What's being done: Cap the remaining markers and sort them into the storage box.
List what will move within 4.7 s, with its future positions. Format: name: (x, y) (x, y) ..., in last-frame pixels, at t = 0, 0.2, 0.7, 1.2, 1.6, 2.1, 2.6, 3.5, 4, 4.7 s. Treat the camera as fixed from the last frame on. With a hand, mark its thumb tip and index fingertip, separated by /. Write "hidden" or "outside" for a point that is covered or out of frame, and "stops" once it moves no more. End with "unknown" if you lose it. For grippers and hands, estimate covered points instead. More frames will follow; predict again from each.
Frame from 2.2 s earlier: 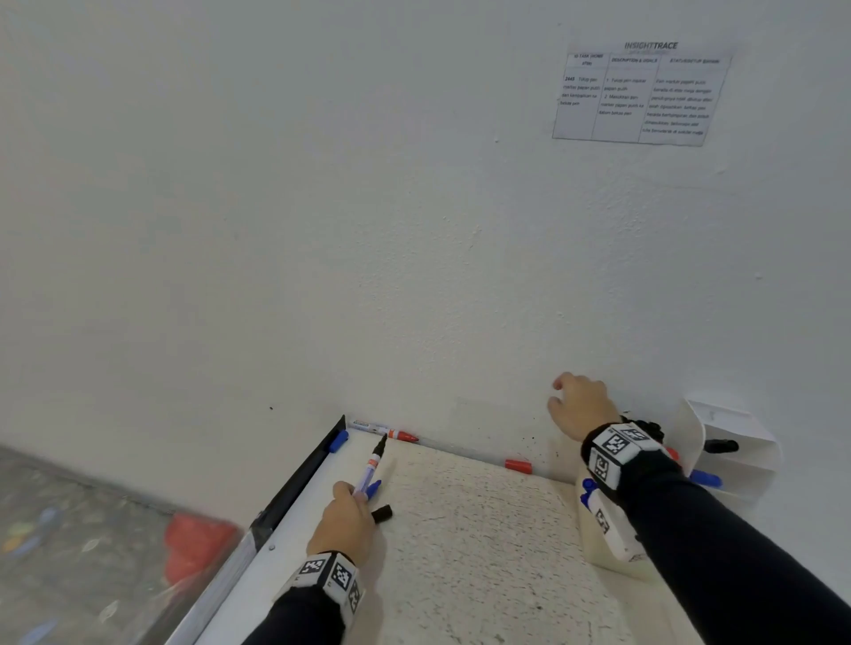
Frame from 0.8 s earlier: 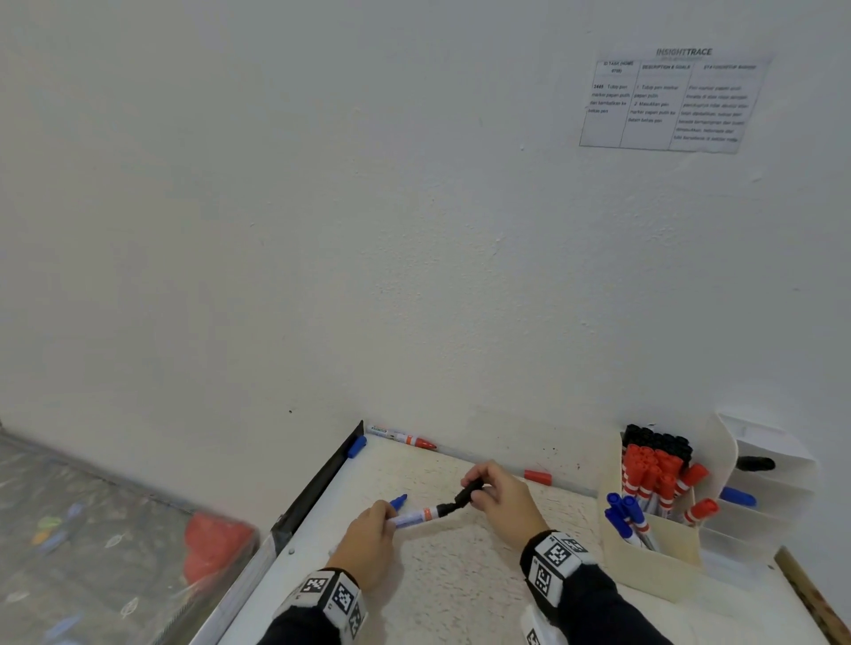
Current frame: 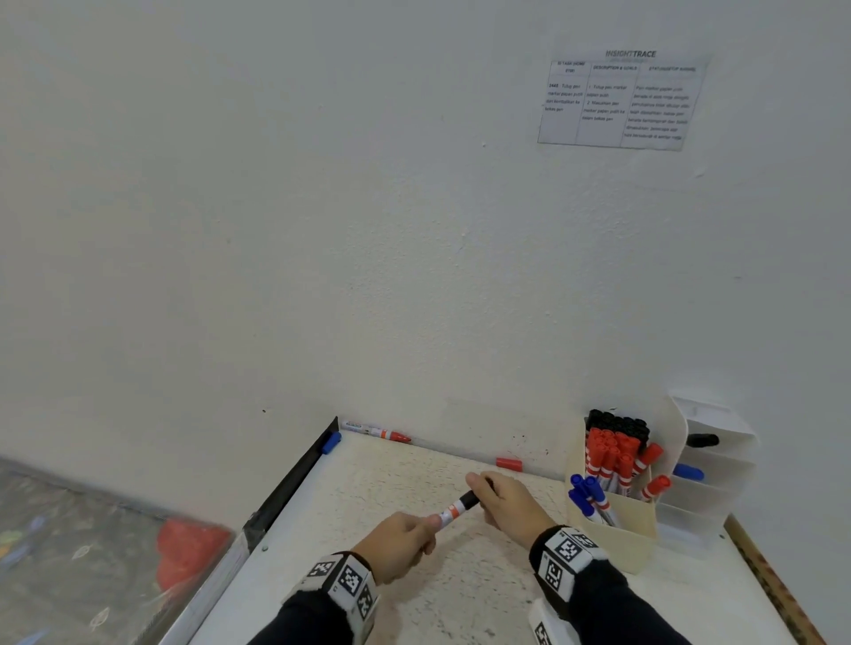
black whiteboard marker: (447, 516) (464, 502) (471, 531) (493, 543) (494, 554) (502, 586) (532, 580) (808, 461) (721, 440) hidden
black marker cap: (471, 499) (487, 482) (504, 521) (510, 527) (520, 541) (532, 584) (548, 576) (850, 453) (790, 449) (725, 445)
blue whiteboard marker: hidden hidden hidden hidden hidden hidden (505, 643) (493, 545) (444, 550) (382, 512)
left hand: (442, 510)/(431, 551) (456, 500)/(451, 540) (459, 544)/(457, 544) (491, 534)/(475, 576) (517, 579)/(494, 579) (501, 610)/(488, 597) (540, 565)/(527, 604) (497, 546)/(483, 545) (454, 528)/(446, 538) (382, 509)/(376, 516)
right hand: (465, 474)/(479, 500) (482, 465)/(487, 483) (502, 526)/(501, 517) (497, 500)/(520, 529) (512, 525)/(525, 539) (527, 566)/(540, 593) (540, 536)/(557, 583) (829, 452)/(827, 444) (725, 440)/(720, 437) (655, 425)/(649, 409)

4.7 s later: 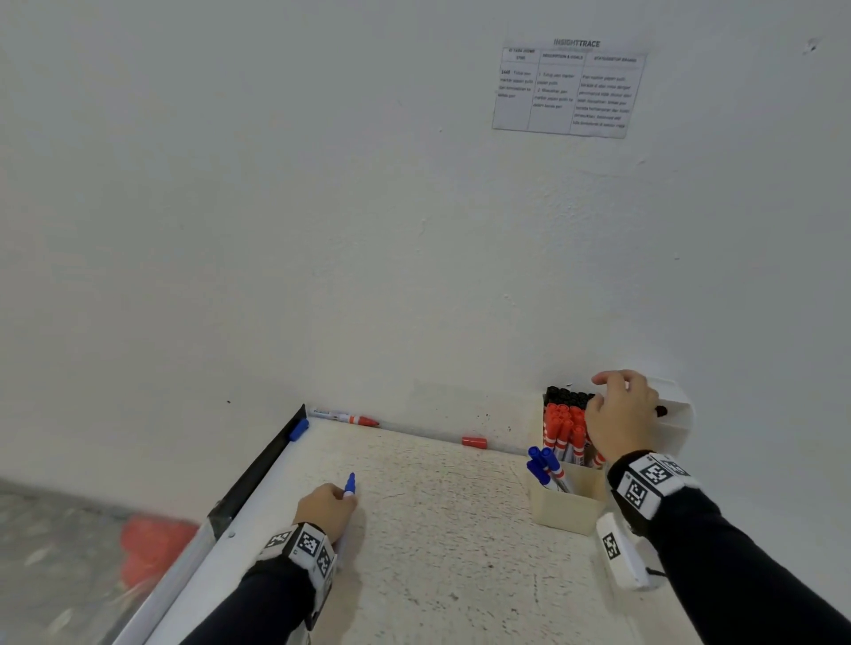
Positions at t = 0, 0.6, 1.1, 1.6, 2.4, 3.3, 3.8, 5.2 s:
blue whiteboard marker: (348, 493) (353, 492) (347, 493) (318, 485) (276, 471) (350, 460) (385, 474) (450, 454)
blue marker cap: (298, 430) (298, 430) (298, 430) (298, 430) (295, 431) (376, 438) (421, 455) (470, 426)
left hand: (348, 490)/(343, 497) (356, 491)/(348, 492) (351, 491)/(343, 492) (317, 484)/(314, 490) (274, 470)/(270, 483) (348, 455)/(353, 450) (387, 466)/(393, 456) (406, 437)/(406, 435)
right hand: (602, 397)/(597, 382) (655, 425)/(653, 407) (653, 416)/(643, 408) (524, 384)/(513, 380) (316, 447)/(295, 427) (373, 447)/(367, 430) (422, 457)/(406, 448) (453, 430)/(460, 430)

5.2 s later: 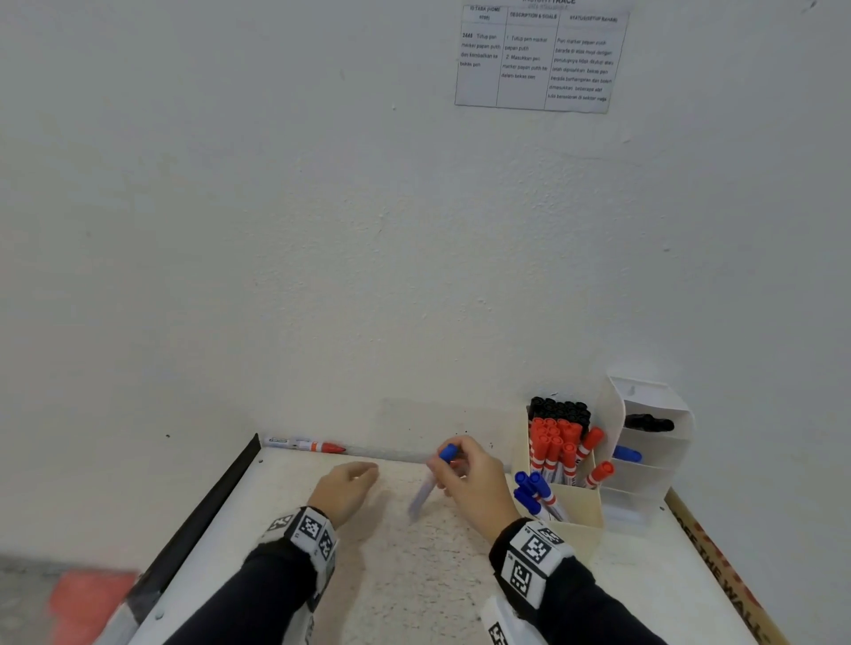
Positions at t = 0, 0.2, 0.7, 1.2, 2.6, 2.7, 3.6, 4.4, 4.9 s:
black marker cap: (664, 426) (664, 426) (664, 426) (664, 426) (664, 426) (664, 426) (682, 424) stops
blue whiteboard marker: (427, 488) (442, 479) (453, 469) (453, 460) (641, 456) stops
blue marker cap: (448, 453) (460, 439) (470, 433) (470, 422) (645, 455) stops
red whiteboard marker: (304, 444) (303, 443) (310, 444) (316, 458) (395, 511) (395, 511) (396, 507) (394, 500) (405, 498)
left hand: (375, 467)/(376, 463) (329, 459)/(331, 443) (312, 454)/(324, 442) (321, 446)/(324, 437) (399, 505)/(391, 521) (397, 506)/(390, 521) (402, 501)/(391, 512) (402, 494)/(392, 503) (402, 491)/(400, 516)
right hand: (428, 460)/(436, 460) (442, 442)/(445, 443) (456, 432)/(458, 434) (457, 421)/(458, 421) (654, 458)/(648, 453) (669, 455)/(669, 449) (678, 422)/(687, 408) (453, 485)/(449, 444) (445, 467)/(437, 459)

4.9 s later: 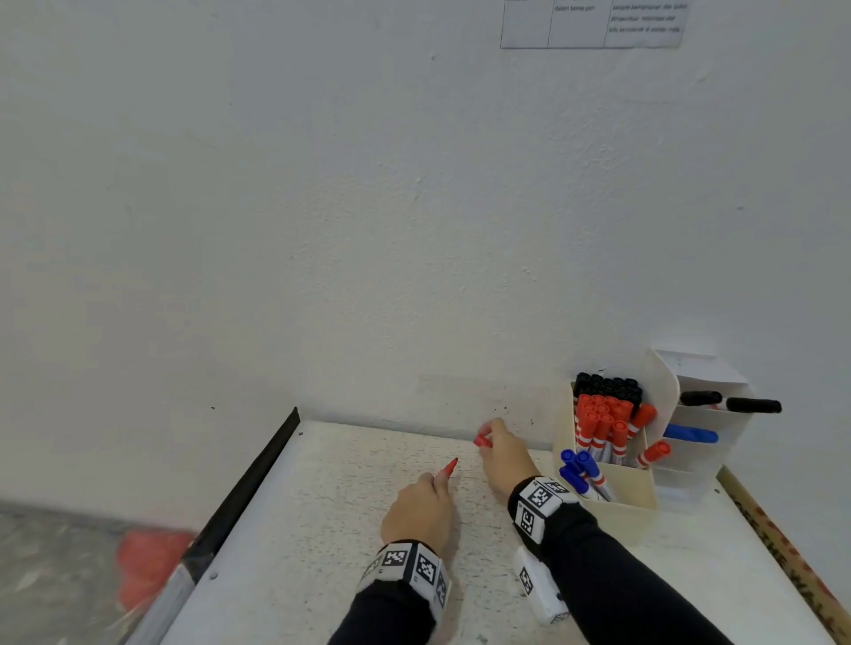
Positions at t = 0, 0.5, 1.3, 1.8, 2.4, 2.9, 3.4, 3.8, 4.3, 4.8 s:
red whiteboard marker: (445, 473) (455, 480) (481, 479) (497, 486) (739, 456) (725, 462) (712, 468) (702, 472) stops
red marker cap: (483, 440) (484, 463) (491, 462) (516, 455) (769, 424) (740, 443) (716, 460) (699, 472) stops
bunch of blue-capped markers: (582, 473) (582, 473) (582, 473) (582, 473) (587, 469) (590, 473) (601, 476) (592, 475) (603, 480) (607, 482)
pair of red-capped markers: (648, 438) (648, 438) (648, 438) (648, 438) (648, 438) (648, 438) (633, 426) (629, 425) (627, 423) (652, 437)
left hand: (442, 467)/(441, 491) (451, 472)/(453, 469) (475, 476)/(489, 501) (514, 498)/(513, 492) (590, 477)/(586, 441) (586, 477)/(603, 444) (604, 489)/(620, 456) (599, 490)/(620, 461) (616, 490)/(624, 460) (613, 489)/(622, 462)
right hand: (485, 444)/(476, 436) (481, 470)/(464, 457) (487, 428)/(498, 458) (496, 448)/(503, 458) (743, 416)/(734, 418) (683, 461)/(693, 438) (625, 441)/(651, 395) (607, 446)/(652, 401) (625, 441)/(628, 400) (617, 501)/(610, 476)

